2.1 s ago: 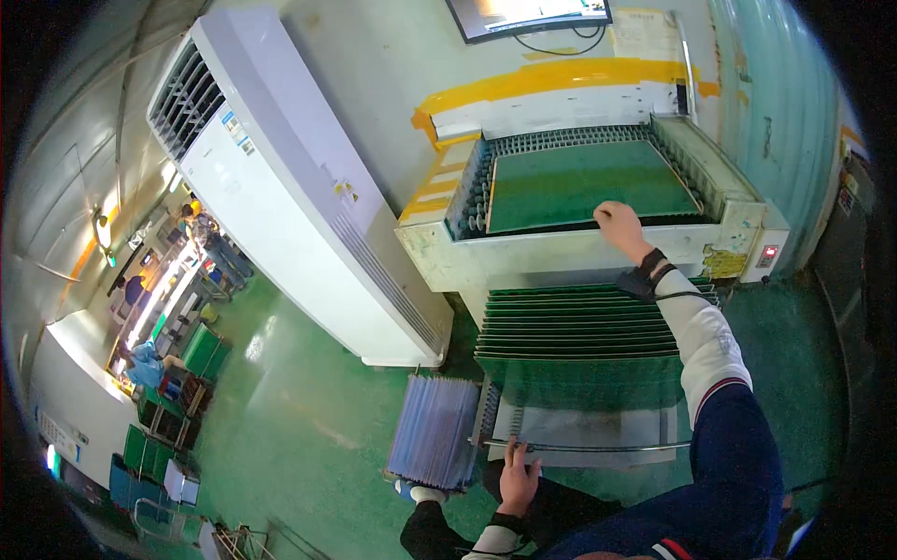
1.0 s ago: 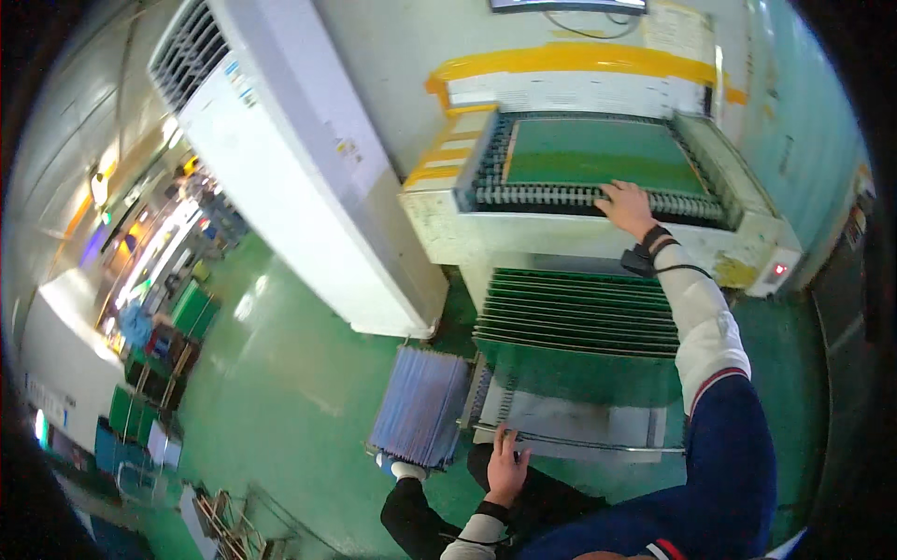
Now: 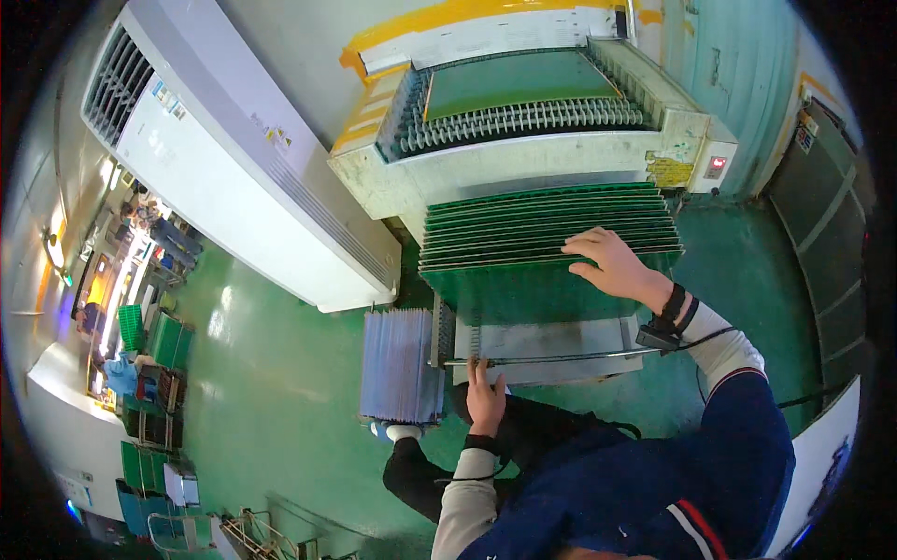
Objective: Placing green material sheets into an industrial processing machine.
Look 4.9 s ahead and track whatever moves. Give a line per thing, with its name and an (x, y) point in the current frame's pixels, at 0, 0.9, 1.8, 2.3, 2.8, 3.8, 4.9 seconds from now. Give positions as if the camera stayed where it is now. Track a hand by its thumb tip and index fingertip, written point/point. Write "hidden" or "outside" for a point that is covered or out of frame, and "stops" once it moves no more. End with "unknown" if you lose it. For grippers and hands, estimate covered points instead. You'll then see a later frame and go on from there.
right hand: (573, 271)/(567, 251) (572, 298)/(561, 271) (562, 287)/(570, 277) (561, 286)/(567, 274) (560, 283)/(565, 272) stops

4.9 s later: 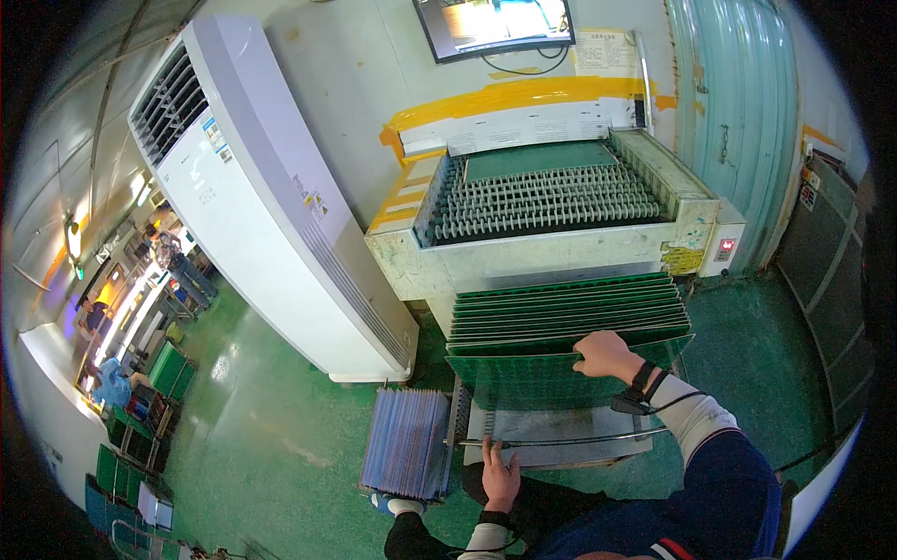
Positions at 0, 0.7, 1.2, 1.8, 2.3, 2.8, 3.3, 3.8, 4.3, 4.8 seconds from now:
green circuit board sheet: (563, 379) (565, 379) (565, 380) (565, 380) (566, 379) (566, 384) (573, 346) (557, 193) (551, 197) (550, 183)
right hand: (577, 369)/(579, 355) (577, 368)/(578, 353) (576, 369)/(579, 355) (576, 368)/(580, 356) (577, 368)/(581, 356) (574, 367)/(576, 351) (618, 283)/(617, 263) (615, 211)/(604, 205) (570, 222)/(572, 227) (566, 206)/(557, 220)

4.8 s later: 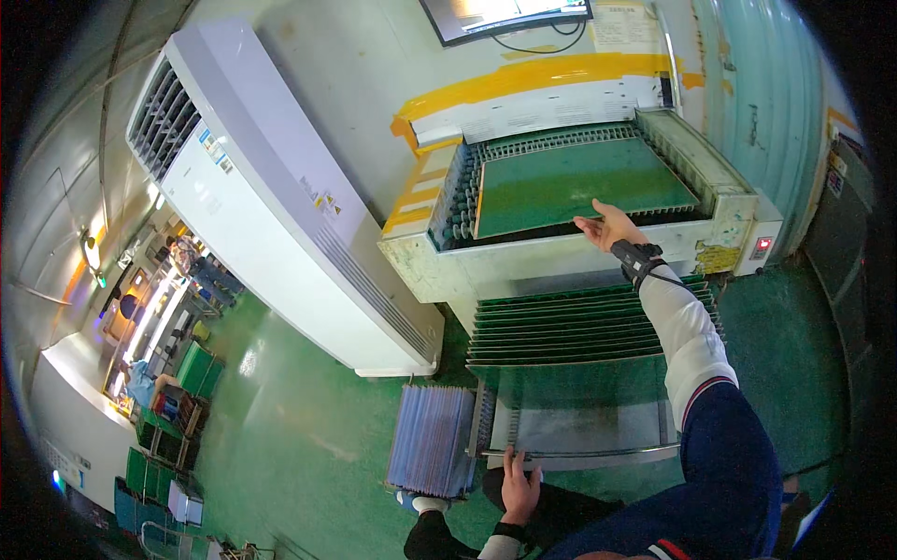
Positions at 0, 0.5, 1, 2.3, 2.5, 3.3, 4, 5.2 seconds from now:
right hand: (596, 199)/(586, 213) (587, 200)/(587, 210) (582, 217)/(587, 199) (606, 385)/(604, 363) (611, 399)/(609, 375) (610, 379)/(608, 359) (605, 371)/(614, 364) (602, 373)/(612, 362)

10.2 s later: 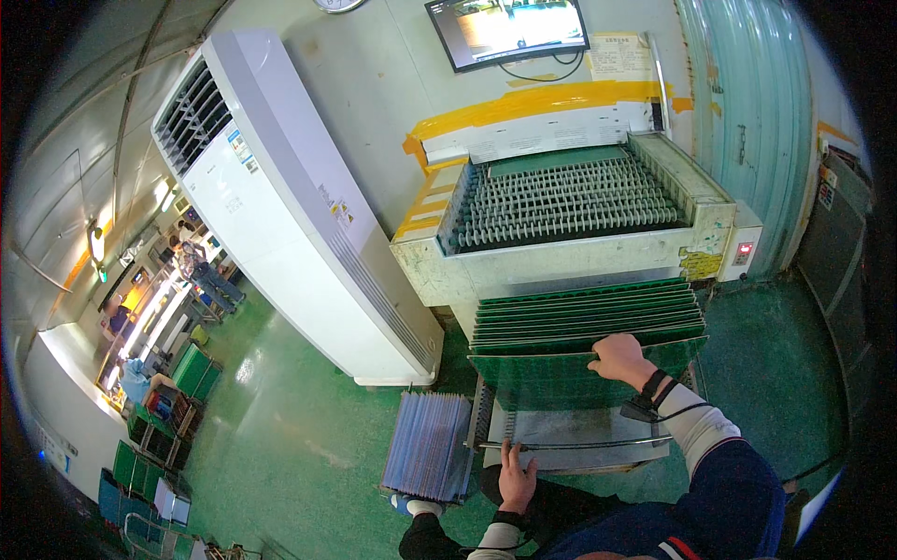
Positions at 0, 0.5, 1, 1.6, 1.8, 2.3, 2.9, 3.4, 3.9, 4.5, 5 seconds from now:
green circuit board sheet: (580, 378) (588, 373) (568, 258) (574, 208) (576, 211) (570, 203) (569, 192) (566, 190) (569, 181) stops
right hand: (591, 369)/(602, 359) (595, 349)/(604, 336) (647, 229)/(651, 225) (603, 234)/(604, 234) (585, 235)/(588, 240) (577, 240)/(571, 258) (553, 253)/(557, 232) (552, 244)/(555, 225) (557, 245)/(560, 224) (568, 236)/(572, 218) (576, 266)/(577, 248)

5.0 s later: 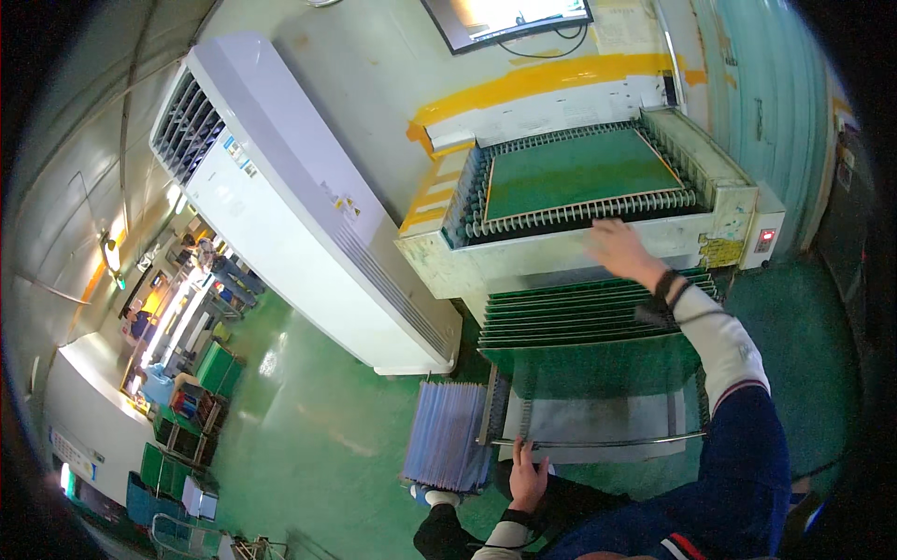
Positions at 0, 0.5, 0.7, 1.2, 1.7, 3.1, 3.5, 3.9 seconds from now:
right hand: (589, 256)/(590, 236) (618, 376)/(617, 340) (618, 379)/(618, 350) (620, 357)/(625, 347) stops

